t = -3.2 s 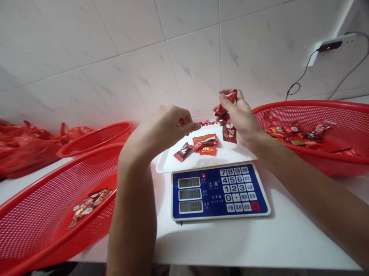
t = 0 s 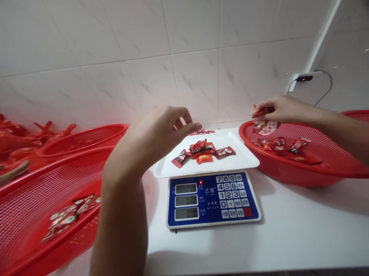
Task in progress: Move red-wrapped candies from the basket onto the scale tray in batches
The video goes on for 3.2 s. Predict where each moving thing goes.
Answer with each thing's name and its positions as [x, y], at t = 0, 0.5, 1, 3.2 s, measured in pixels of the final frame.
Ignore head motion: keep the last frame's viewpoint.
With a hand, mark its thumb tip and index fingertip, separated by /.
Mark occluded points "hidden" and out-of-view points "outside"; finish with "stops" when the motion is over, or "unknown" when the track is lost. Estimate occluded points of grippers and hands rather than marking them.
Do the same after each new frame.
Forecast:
dark red wrapped candy: [181, 159] [181, 159] [181, 159] [232, 87]
round white and red packet: [266, 126] [221, 128] [214, 148] [214, 148]
red candy with yellow lettering: hidden [234, 99] [262, 101] [271, 102]
left hand: [199, 125]/[190, 133] [215, 120]/[208, 118] [204, 127]/[198, 118] [230, 108]/[227, 83]
right hand: [256, 119]/[253, 117] [214, 113]/[220, 108] [234, 100]/[238, 98] [238, 93]/[232, 105]

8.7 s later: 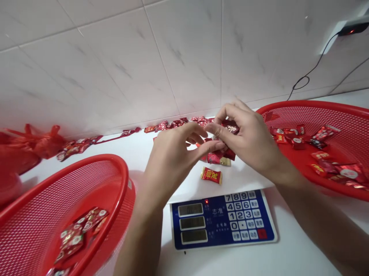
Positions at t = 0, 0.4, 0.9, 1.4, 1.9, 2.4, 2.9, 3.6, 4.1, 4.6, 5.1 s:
maroon candy with white lettering: hidden [193, 160] [199, 167] [199, 167] [199, 167] [199, 167] [199, 167] [199, 167] [199, 167] [199, 167] hidden
large red and gold candy packet: hidden [236, 119] [243, 114] [236, 130] [247, 175] [247, 175] [247, 175] [247, 175] [247, 175] [247, 175] hidden
small orange candy: hidden hidden hidden hidden hidden hidden hidden [271, 123] [224, 155] [224, 155] hidden
left hand: [220, 143]/[216, 142] [189, 158]/[185, 162] [181, 150]/[180, 146] [183, 152]/[181, 144] [185, 153]/[183, 145] [185, 153]/[182, 146] [179, 148]/[177, 145] [180, 152]/[179, 143] [180, 156]/[178, 145] [183, 146]/[182, 140] [233, 185]/[216, 132]
right hand: [200, 125]/[215, 132] [223, 120]/[220, 121] [232, 118]/[224, 114] [223, 132]/[218, 129] [224, 133]/[215, 123] [240, 125]/[227, 122] [301, 157]/[292, 153] [276, 121]/[281, 125] unknown

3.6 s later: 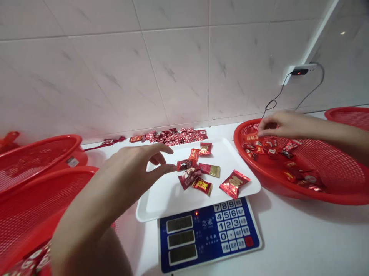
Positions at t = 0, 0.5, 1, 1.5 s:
small orange candy: [251, 137] [214, 165] [214, 165] hidden
left hand: [174, 163]/[171, 154] [173, 166]/[171, 156] [177, 157]/[175, 151] [222, 194]/[206, 144]

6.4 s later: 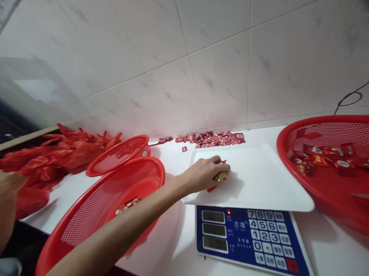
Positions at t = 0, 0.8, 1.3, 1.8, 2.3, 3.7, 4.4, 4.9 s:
bunch of assorted candies: [219, 175] [119, 139] hidden hidden hidden hidden hidden hidden
handful of red candies: hidden hidden hidden outside [244, 166] [253, 142] stops
red candy with round logo: hidden hidden hidden hidden hidden hidden [238, 151] [228, 142]
left hand: [216, 178]/[224, 178] [123, 140]/[124, 139] unknown

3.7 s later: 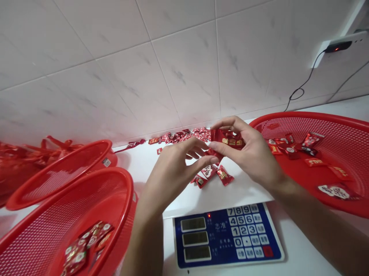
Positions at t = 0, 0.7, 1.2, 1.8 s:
red candy with round logo: hidden [213, 151] [201, 141] [197, 159]
left hand: [215, 156]/[211, 152] [208, 155]/[210, 152] [198, 144]/[205, 143] [190, 155]/[190, 155]

